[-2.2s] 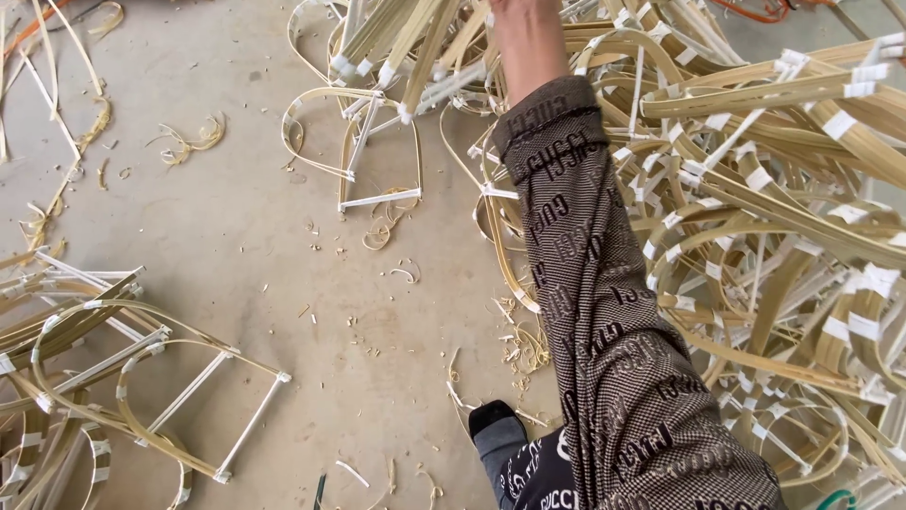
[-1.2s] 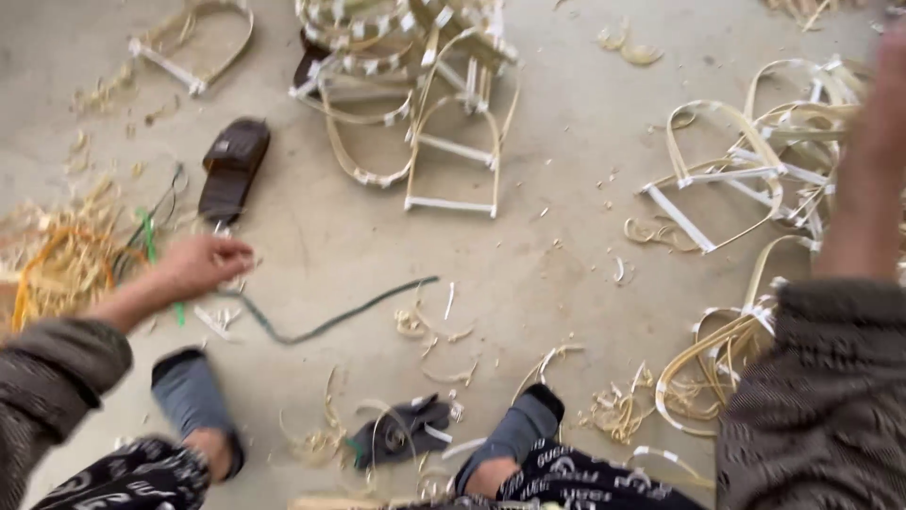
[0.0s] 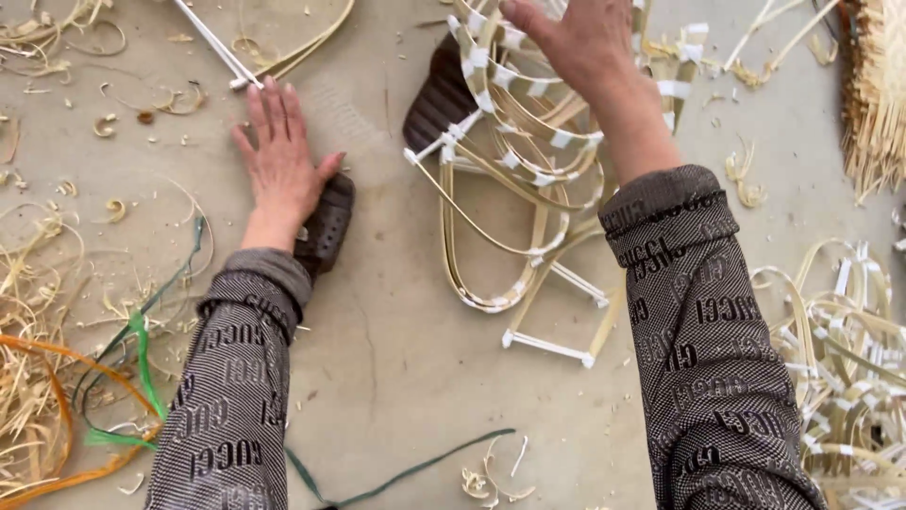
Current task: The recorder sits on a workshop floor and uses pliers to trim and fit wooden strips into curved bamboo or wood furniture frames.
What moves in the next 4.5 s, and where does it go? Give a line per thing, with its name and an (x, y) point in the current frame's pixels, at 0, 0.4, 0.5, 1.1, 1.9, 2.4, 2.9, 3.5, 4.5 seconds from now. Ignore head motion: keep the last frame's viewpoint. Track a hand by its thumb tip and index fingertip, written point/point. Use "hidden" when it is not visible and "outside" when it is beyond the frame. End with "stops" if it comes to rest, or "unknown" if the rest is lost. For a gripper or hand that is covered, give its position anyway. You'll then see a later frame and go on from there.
U-shaped bamboo frame with white crossbar: (269, 31) (269, 31) (269, 31) (278, 77) (365, 116) (343, 127) (336, 123) (445, 133) outside
tangled bunch of bamboo frames: (569, 125) (572, 131) (573, 133) (562, 244) (483, 200) (468, 240) (543, 238) (609, 301) (745, 445)
left hand: (347, 158)/(288, 85) (364, 168)/(293, 90) (358, 167)/(294, 93) (235, 152)/(238, 156) (337, 221)/(327, 203) (325, 249)/(313, 216) (310, 218)/(313, 203) (349, 189)/(365, 172) outside

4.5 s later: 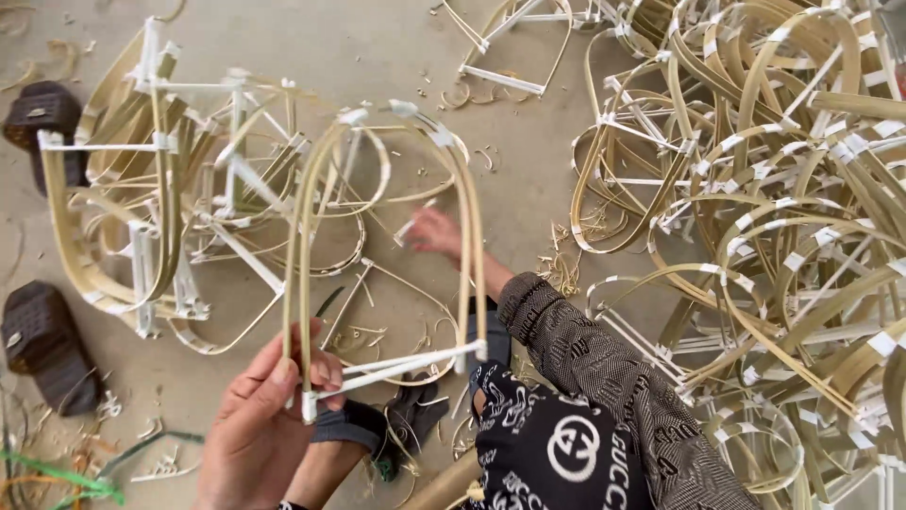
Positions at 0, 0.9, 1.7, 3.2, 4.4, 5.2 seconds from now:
red-handled pruning shears: hidden hidden hidden hidden (635, 426) (608, 398)
U-shaped bamboo frame with white crossbar: (385, 262) (508, 232) (358, 231) (422, 436) (320, 396) (326, 375)
left hand: (282, 369)/(317, 324) (427, 344)/(430, 294) (325, 290)/(314, 248) (418, 387)/(430, 393) (360, 367)/(365, 351) (369, 344)/(369, 332)
right hand: (413, 241)/(411, 218) (468, 220)/(463, 235) (466, 271)/(481, 243) (441, 382)/(453, 386) (576, 316)/(564, 309) (617, 415)/(625, 400)

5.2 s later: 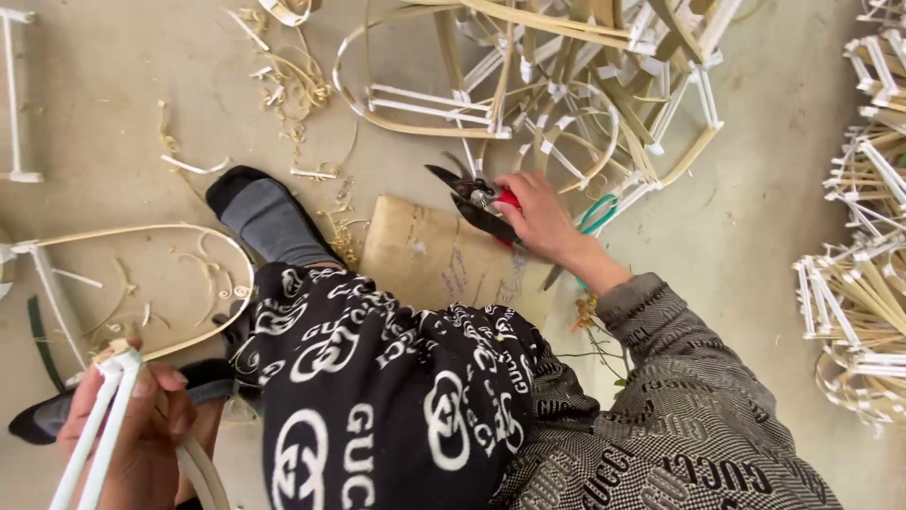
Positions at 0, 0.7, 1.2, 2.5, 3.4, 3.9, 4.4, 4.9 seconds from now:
red-handled pruning shears: (481, 198) (280, 241) (280, 210) (168, 179) (245, 190) (150, 258) stops
U-shaped bamboo frame with white crossbar: (134, 439) (243, 509) (238, 479) (3, 377) (258, 471) outside outside outside
left hand: (147, 377)/(139, 357) (146, 373)/(145, 327) (159, 353)/(152, 312) outside (166, 345)/(184, 310) (220, 424)/(215, 401) (252, 449)/(237, 431) (205, 416)/(204, 388)
right hand: (500, 205)/(502, 183) (340, 252)/(289, 207) (327, 243)/(301, 226) (211, 243)/(170, 198) (277, 228)/(244, 155) (254, 403)/(255, 381) (279, 420)/(256, 419) (238, 369)/(228, 363)

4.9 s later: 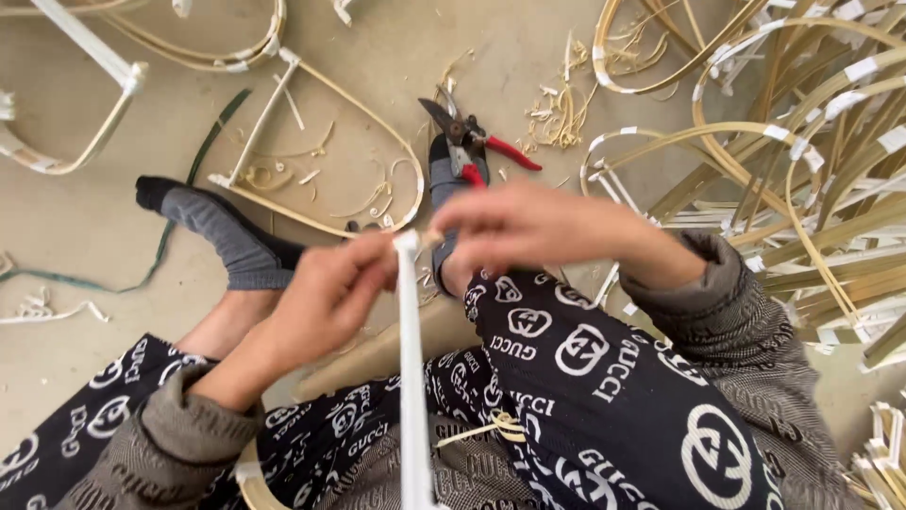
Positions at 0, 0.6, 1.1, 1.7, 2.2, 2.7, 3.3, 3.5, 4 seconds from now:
red-handled pruning shears: (466, 140) (466, 140) (477, 140) (465, 186) (441, 192) (468, 93) (485, 96) stops
U-shaped bamboo frame with white crossbar: (375, 397) (399, 393) (361, 341) (387, 329) (387, 303) (336, 191) (422, 129) (406, 125) hidden
left hand: (387, 265)/(407, 246) (412, 307)/(430, 289) (375, 217)/(385, 169) (382, 204)/(389, 166) (397, 204)/(407, 174) (290, 107)/(287, 62) (392, 219)/(302, 31) (359, 169)/(263, 14) (357, 228)/(364, 209)
right hand: (459, 256)/(435, 245) (449, 305)/(454, 298) (465, 189)/(493, 113) (477, 220)/(466, 171) (448, 224)/(429, 164) (451, 122)/(477, 95) (477, 107)/(451, 92) (481, 116)/(453, 108) outside

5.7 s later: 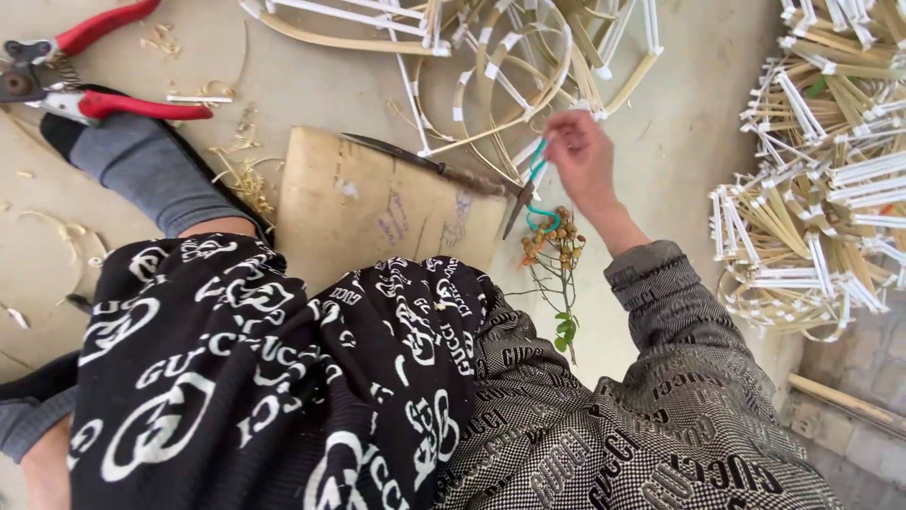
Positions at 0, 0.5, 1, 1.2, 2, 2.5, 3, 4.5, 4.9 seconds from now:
teal-handled scissors: (527, 195) (527, 195) (485, 182) (413, 144) (393, 116) (73, 251) outside hidden hidden
right hand: (547, 141)/(546, 129) (534, 223)/(541, 206) (490, 214)/(504, 204) (430, 175)/(429, 170) (375, 137)/(364, 132) (140, 292)/outside (47, 354)/outside (349, 151)/(335, 124) (198, 247)/(154, 211)

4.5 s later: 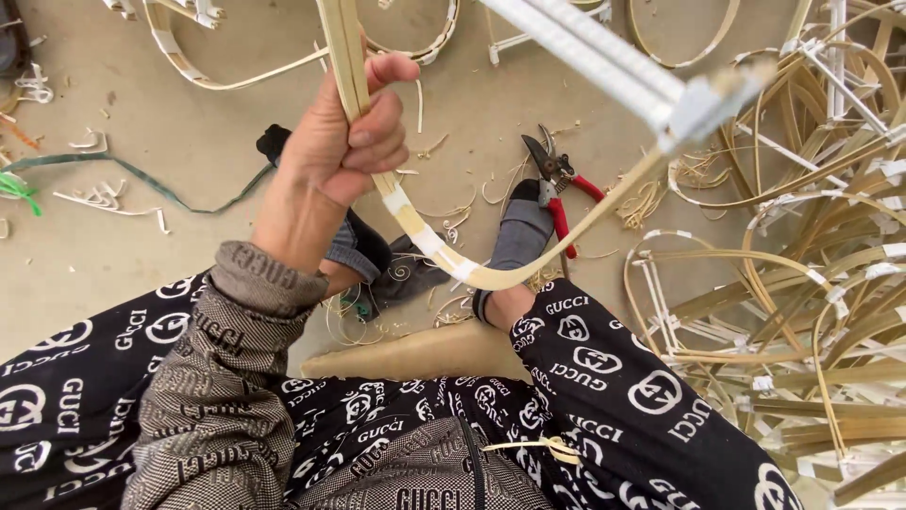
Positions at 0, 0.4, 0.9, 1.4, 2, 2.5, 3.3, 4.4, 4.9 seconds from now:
red-handled pruning shears: (558, 174) (558, 174) (558, 174) (561, 173) (585, 207) (586, 212) (501, 226) (555, 182) (767, 198)
U-shaped bamboo frame with white crossbar and loose binding: (524, 142) (544, 158) (477, 214) (393, 271) (421, 343) (427, 340) (426, 310) (468, 302) (436, 327)
left hand: (338, 44)/(406, 81) (416, 100)/(454, 142) (423, 114)/(424, 66) (460, 181)/(479, 142) (473, 222)/(492, 203) (466, 225)/(486, 205) (465, 222)/(480, 208) (527, 222)/(538, 194) (482, 215)/(498, 193)
right hand: (590, 299)/(592, 280) (606, 281)/(594, 247) (506, 311)/(491, 316) (538, 226)/(587, 156) (594, 220)/(617, 182) (575, 231)/(597, 170) (502, 241)/(510, 205) (517, 236)/(517, 195) (657, 205)/(706, 157)

